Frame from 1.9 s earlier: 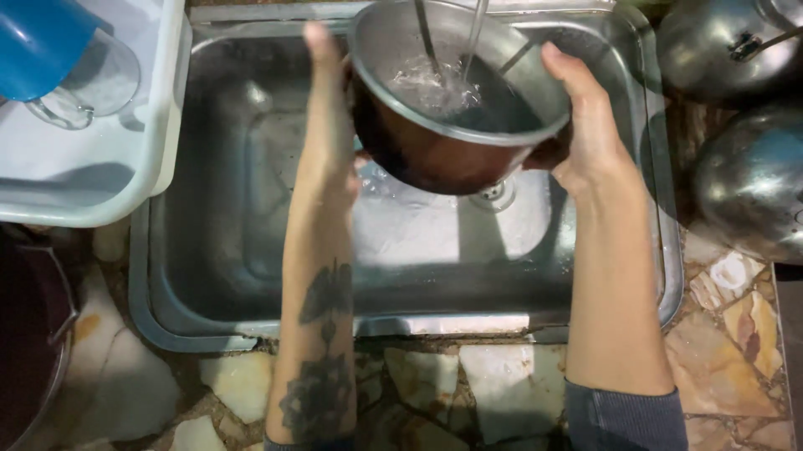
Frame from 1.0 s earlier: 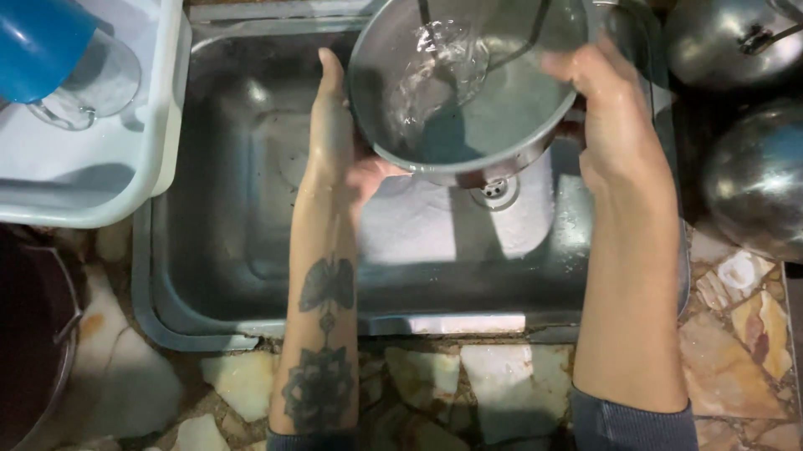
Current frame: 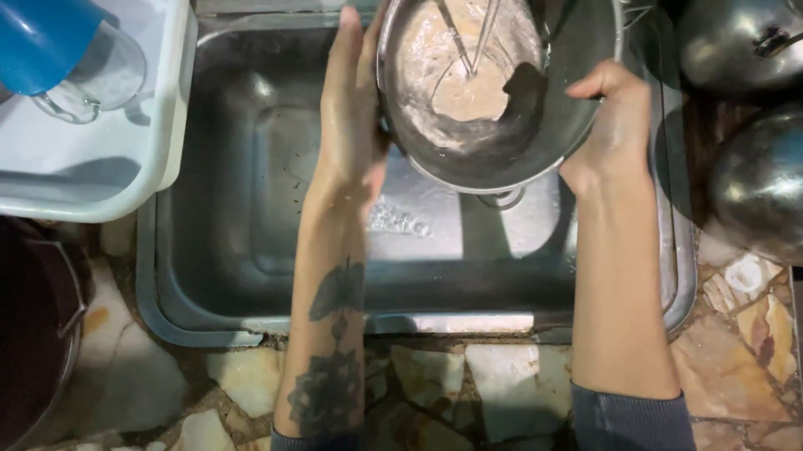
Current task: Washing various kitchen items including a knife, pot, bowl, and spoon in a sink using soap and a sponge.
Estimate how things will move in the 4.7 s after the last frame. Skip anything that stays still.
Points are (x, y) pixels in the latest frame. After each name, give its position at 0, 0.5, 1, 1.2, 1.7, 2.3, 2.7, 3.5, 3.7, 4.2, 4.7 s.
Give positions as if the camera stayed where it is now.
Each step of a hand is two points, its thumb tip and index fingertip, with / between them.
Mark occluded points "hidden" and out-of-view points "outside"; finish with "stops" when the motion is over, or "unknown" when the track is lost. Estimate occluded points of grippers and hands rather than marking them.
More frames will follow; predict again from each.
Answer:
metal pot with dark red exterior: (497, 83) (473, 81) (456, 102) (474, 92) (547, 69) (464, 90) (452, 105) (472, 119) (471, 106) (468, 89) (483, 125)
left hand: (340, 34)/(400, 20) (359, 63)/(381, 69) (377, 83)/(361, 56) (404, 119)/(390, 114) (449, 130)/(433, 133) (402, 70)/(405, 51) (470, 71)/(418, 20) (455, 89)/(422, 51) (437, 76)/(409, 39) (418, 55)/(403, 16) (435, 83)/(433, 39)
right hand: (585, 69)/(560, 42) (548, 85)/(539, 33) (539, 81)/(508, 79) (550, 67)/(541, 29) (531, 92)/(558, 17) (574, 52)/(572, 40) (471, 17)/(458, 19) (441, 107)/(427, 109) (445, 48)/(430, 44) (460, 156)/(428, 154) (452, 93)/(440, 80)

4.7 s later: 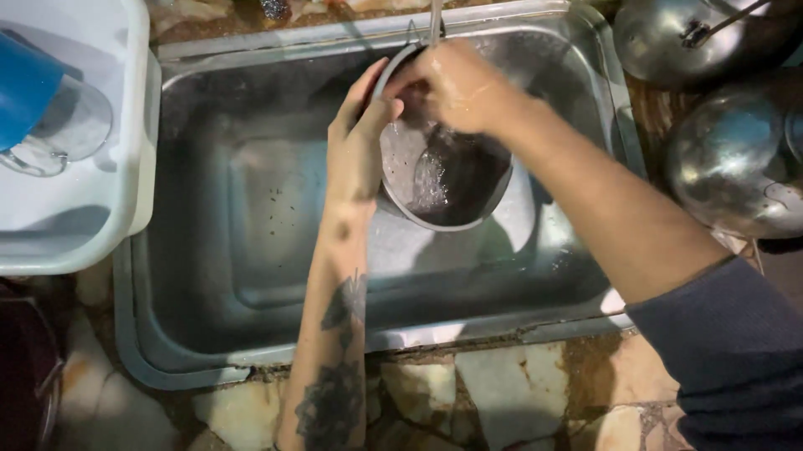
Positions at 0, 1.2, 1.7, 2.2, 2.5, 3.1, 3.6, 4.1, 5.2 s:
metal pot with dark red exterior: (443, 138) (437, 120) (448, 119) (444, 124) (443, 130) (443, 132) (444, 129) (430, 119) (436, 132)
left hand: (391, 105)/(385, 63) (404, 96)/(381, 53) (403, 95)/(386, 52) (393, 104)/(386, 62) (387, 103)/(380, 62) (399, 105)/(394, 60) (415, 92)/(397, 54) (396, 88)/(383, 55) (397, 101)/(385, 64)
right hand: (410, 111)/(398, 100) (420, 70)/(408, 59) (397, 115)/(382, 103) (431, 150)/(403, 119) (449, 200)/(415, 199) (484, 175)/(477, 170) (431, 68)/(413, 60) (437, 184)/(419, 179) (472, 155)/(452, 148)

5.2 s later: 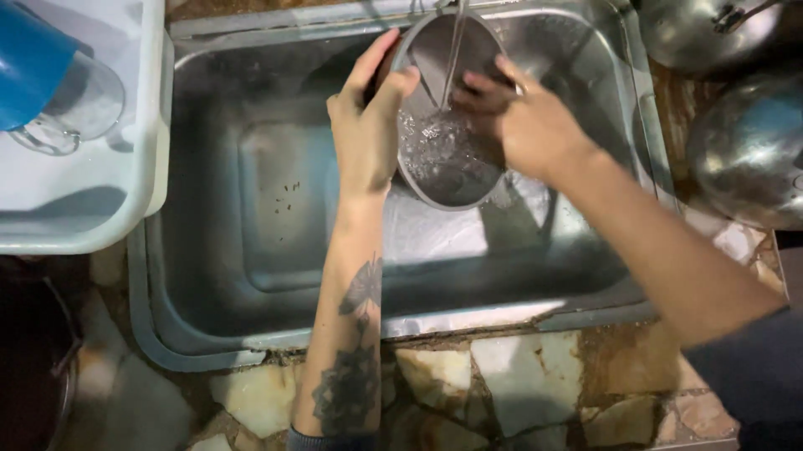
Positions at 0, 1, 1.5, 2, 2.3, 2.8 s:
metal pot with dark red exterior: (449, 110) (510, 69) (458, 85) (476, 70) (492, 79) (464, 73)
left hand: (411, 74)/(398, 34) (392, 76)/(415, 77) (348, 47)/(352, 29) (346, 38)/(362, 11) (361, 62)/(379, 64) (484, 111)/(442, 16)
right hand: (485, 136)/(464, 128) (581, 107)/(625, 15) (538, 108)/(540, 69) (545, 125)/(578, 46) (575, 121)/(607, 15) (520, 25)/(517, 21)

